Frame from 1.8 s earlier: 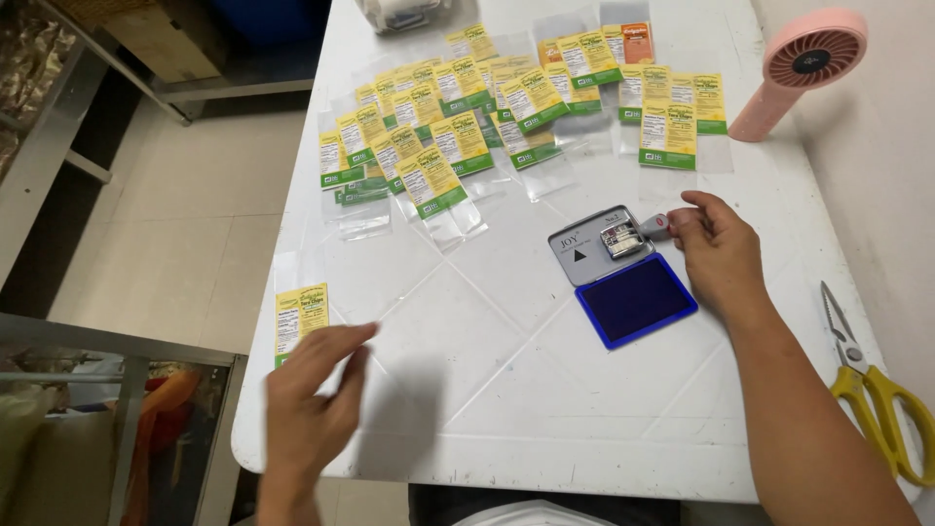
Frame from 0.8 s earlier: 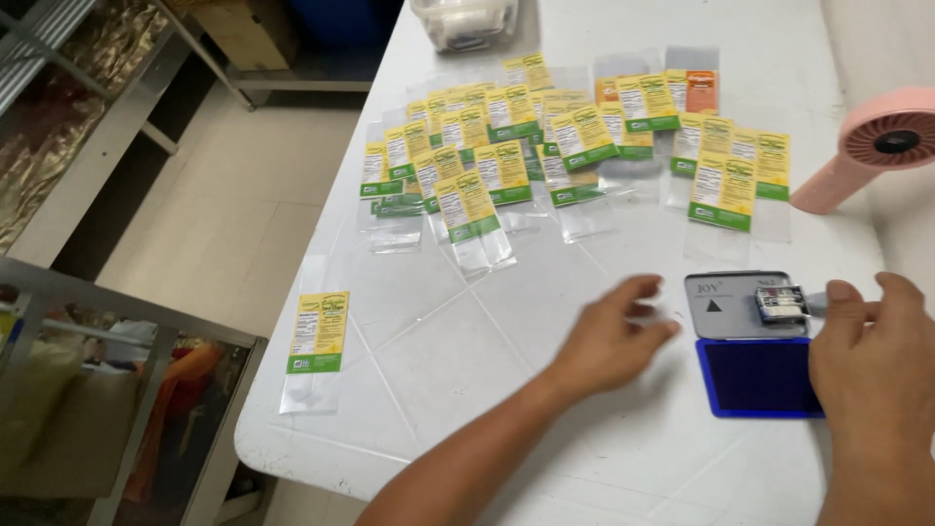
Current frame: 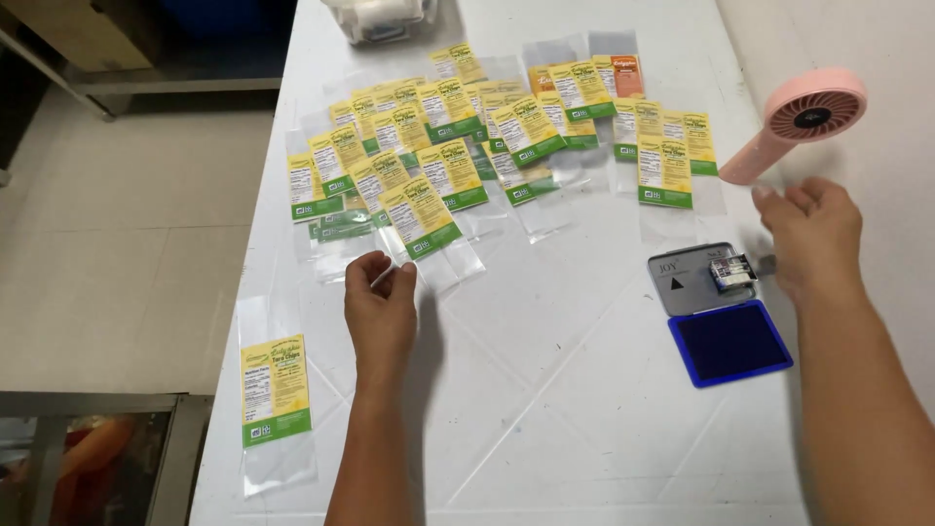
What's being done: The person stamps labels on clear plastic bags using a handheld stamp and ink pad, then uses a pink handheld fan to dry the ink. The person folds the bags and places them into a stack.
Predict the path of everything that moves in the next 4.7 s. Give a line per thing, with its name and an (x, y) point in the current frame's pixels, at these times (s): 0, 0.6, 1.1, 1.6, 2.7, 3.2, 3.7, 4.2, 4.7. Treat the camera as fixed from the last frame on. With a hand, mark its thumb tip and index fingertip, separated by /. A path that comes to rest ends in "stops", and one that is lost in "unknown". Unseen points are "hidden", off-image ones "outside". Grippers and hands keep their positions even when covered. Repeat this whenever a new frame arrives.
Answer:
pink handheld fan: (799, 123) (780, 97) (669, 64) (464, 97) hidden hidden hidden (478, 141) (464, 164)
clear bag with yellow-green label: (421, 219) (421, 219) (421, 219) (421, 219) (421, 219) (421, 219) (422, 200) (417, 186) (417, 181)
left hand: (404, 267)/(389, 259) (412, 269)/(389, 255) (442, 284)/(396, 251) (456, 299)/(401, 251) (474, 308)/(416, 271) (454, 278)/(402, 260) (471, 263)/(401, 228) (462, 255)/(395, 224) (438, 250)/(391, 225)
right hand: (762, 188)/(806, 182) (735, 137)/(765, 124) (656, 110)/(688, 90) (478, 149)/(501, 101) unknown

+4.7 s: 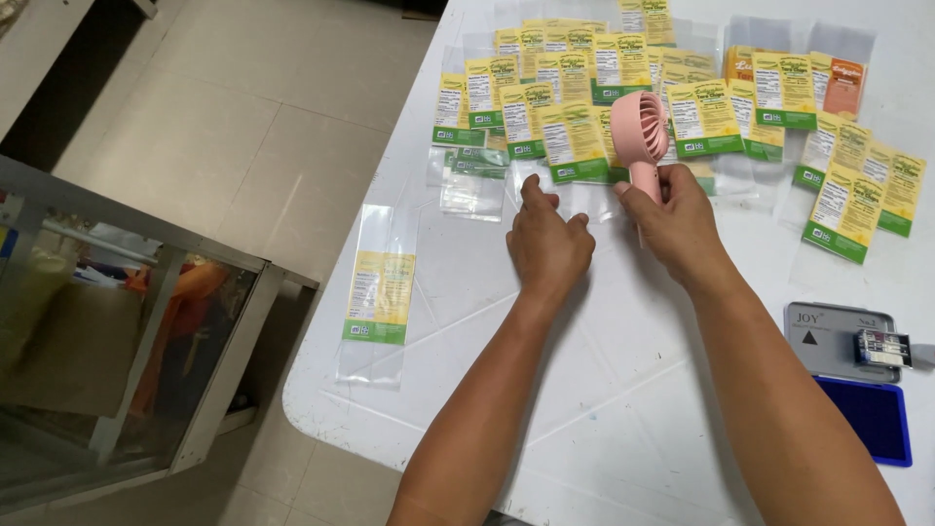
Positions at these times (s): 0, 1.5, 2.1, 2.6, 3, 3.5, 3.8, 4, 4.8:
pink handheld fan: (640, 143) (673, 122) (729, 177) (741, 181) (826, 141) outside outside outside (920, 180)
clear bag with yellow-green label: (574, 143) (599, 174) (607, 374) stops
clear bag with yellow-green label: (526, 120) (526, 120) (526, 120) (540, 118) (543, 108) (547, 110) (554, 128) (550, 207) (513, 311)
left hand: (576, 224)/(534, 182) (563, 236)/(550, 199) (556, 195)/(514, 164) (552, 188)/(515, 139) (558, 174)/(511, 125) (556, 173)/(506, 116) (567, 195)/(508, 132) (551, 282)/(497, 213) (618, 207)/(580, 142)
right hand: (619, 190)/(639, 186) (652, 184)/(690, 158) (702, 240)/(745, 205) (716, 240)/(756, 209) (779, 207)/(843, 176) (892, 220)/outside outside outside (875, 259)/outside

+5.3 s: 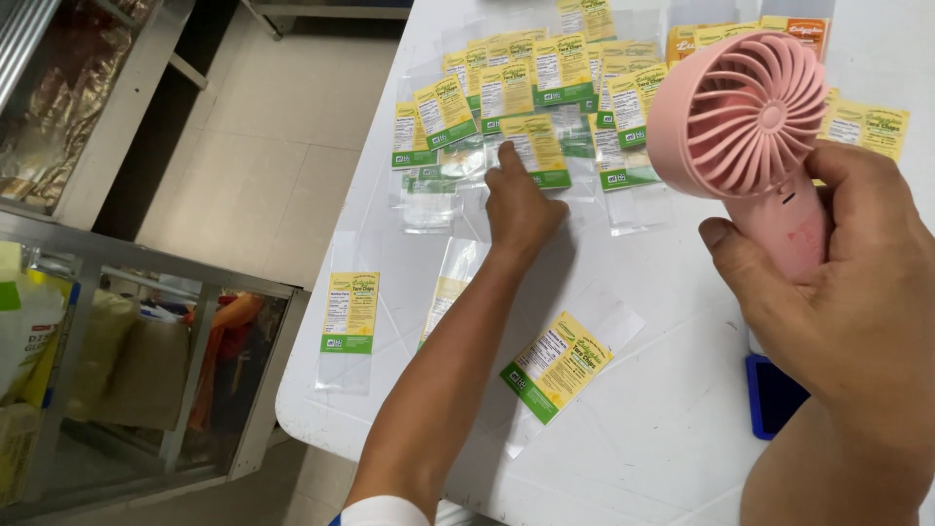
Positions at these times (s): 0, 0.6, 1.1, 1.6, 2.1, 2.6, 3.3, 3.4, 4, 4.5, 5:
pink handheld fan: (751, 146) (757, 165) (748, 181) (765, 189) (752, 136) (727, 139) (556, 2) (554, 8) (574, 110) (563, 151) (510, 106)
clear bag with yellow-green label: (557, 367) (557, 367) (595, 378) (616, 390) stops
clear bag with yellow-green label: (536, 152) (504, 295) (557, 321) (558, 335) stops
clear bag with yellow-green label: (444, 113) (444, 113) (444, 113) (444, 113) (444, 113) (444, 113) (459, 119) (459, 118) (356, 209) (406, 322) (406, 322)
left hand: (554, 210)/(508, 145) (495, 371)/(471, 288) (547, 399)/(518, 306) (530, 406)/(497, 320) (425, 176)/(392, 154) (420, 77)/(390, 61) (426, 87)/(414, 47) (422, 88)/(416, 50) (302, 138)/(299, 135) (389, 209)/(387, 202) (443, 177)/(381, 119)
right hand: (725, 234)/(790, 160) (723, 243)/(787, 165) (715, 250)/(776, 176) (737, 243)/(804, 162) (704, 222)/(787, 145) (694, 209)/(741, 136) (560, 68)/(581, 12) (562, 71)/(583, 17) (572, 168)/(571, 108) (565, 217)/(589, 156) (514, 168)/(535, 116)

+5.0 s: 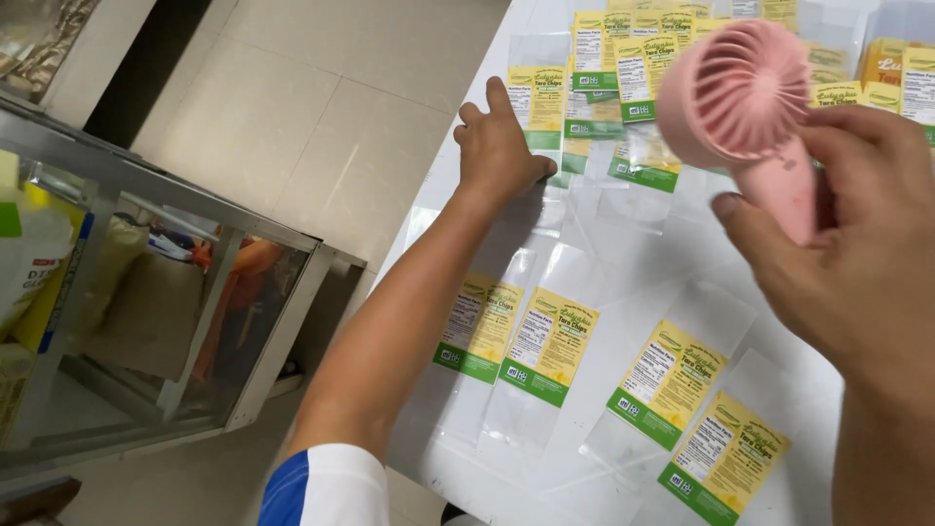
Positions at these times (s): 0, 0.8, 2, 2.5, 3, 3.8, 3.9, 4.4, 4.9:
pink handheld fan: (745, 120) (681, 90) (918, 231) (739, 94) (847, 88) outside outside outside outside
clear bag with yellow-green label: (536, 108) (544, 102) (597, 345) stops
clear bag with yellow-green label: (646, 80) (646, 80) (646, 80) (647, 80) (648, 80) (650, 82) (653, 114) (852, 407) (776, 521)
left hand: (555, 169)/(493, 82) (528, 167)/(499, 137) (537, 224)/(495, 182) (541, 164)/(503, 121) (664, 127)/(606, 79) (643, 155)/(621, 112) (634, 174)/(616, 131) (795, 499)/(783, 434) outside
right hand: (722, 202)/(779, 142) (677, 165)/(719, 109) (852, 309)/outside (729, 170)/(784, 111) (812, 166)/(878, 114) outside outside outside outside

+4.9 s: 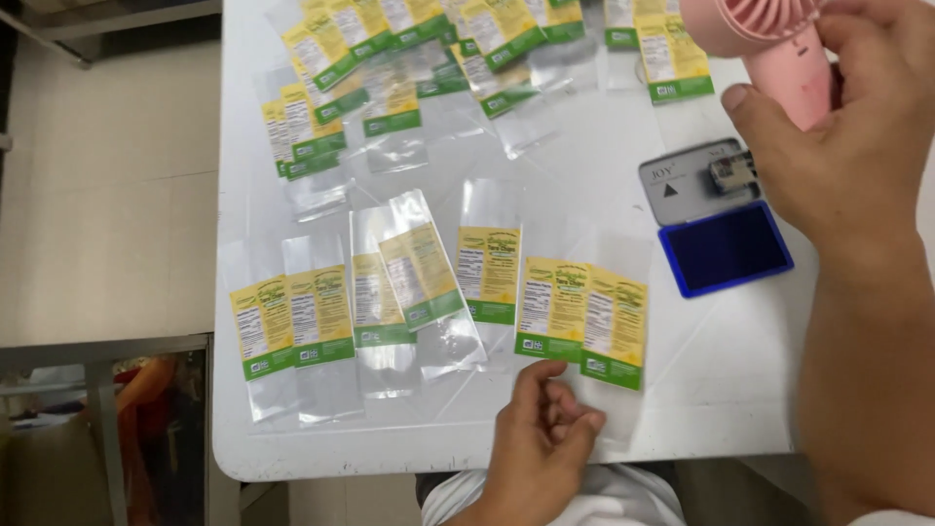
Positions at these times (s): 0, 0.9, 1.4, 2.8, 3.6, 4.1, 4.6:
pink handheld fan: (770, 37) outside outside outside outside outside outside
blue ink pad with grey lid: (714, 219) (731, 210) (728, 168) stops
date stamp with grey handle: (733, 172) (754, 157) (746, 155) stops
clear bag with yellow-green label: (501, 29) (501, 29) (501, 29) outside (402, 5) stops
clear bag with yellow-green label: (673, 60) (696, 44) stops
left hand: (596, 419)/(568, 373) (720, 250)/(674, 190) (665, 98)/(637, 78) (498, 90)/(473, 13) (394, 104)/(358, 107) (359, 114)/(329, 141) (398, 118)/(372, 94)
right hand: (739, 92)/(796, 43) (886, 113)/outside (910, 14)/outside (705, 36)/outside (508, 18)/outside (448, 27)/outside (418, 17)/outside

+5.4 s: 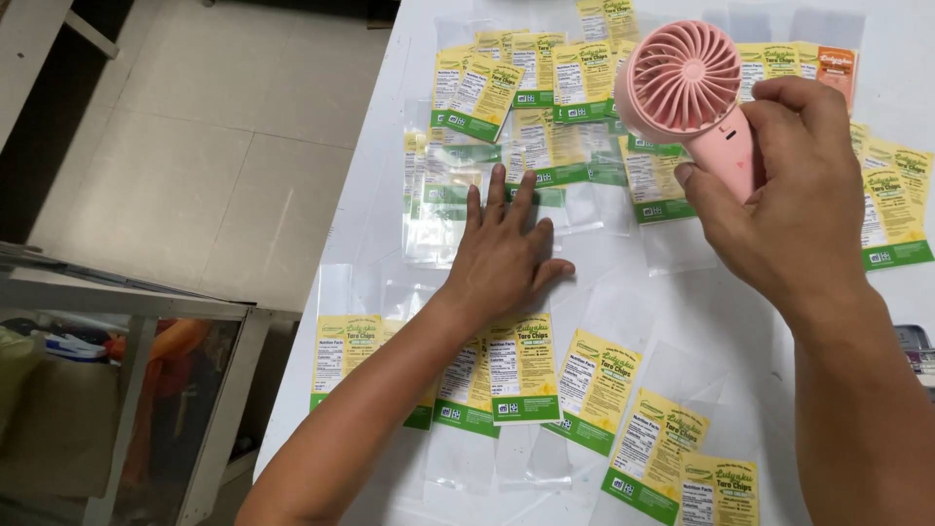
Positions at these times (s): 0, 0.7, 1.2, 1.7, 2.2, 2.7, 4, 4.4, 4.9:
pink handheld fan: (691, 105) (661, 140) (637, 151) (701, 140) (712, 155) (690, 175) (636, 185) (815, 158) (842, 176)
left hand: (574, 266)/(543, 241) (574, 288)/(542, 248) (574, 286)/(542, 244) (548, 251)/(487, 203) (647, 299)/(611, 231) (653, 358)/(616, 279) (571, 308)/(522, 242) (668, 320)/(641, 251) (679, 288)/(662, 219)
right hand: (690, 173)/(733, 119) (666, 206)/(703, 150) (648, 209)/(683, 153) (701, 208)/(739, 153) (710, 218)/(750, 168) (694, 235)/(732, 188) (643, 241)/(677, 187) (799, 224)/(846, 184) (815, 233)/(861, 205)

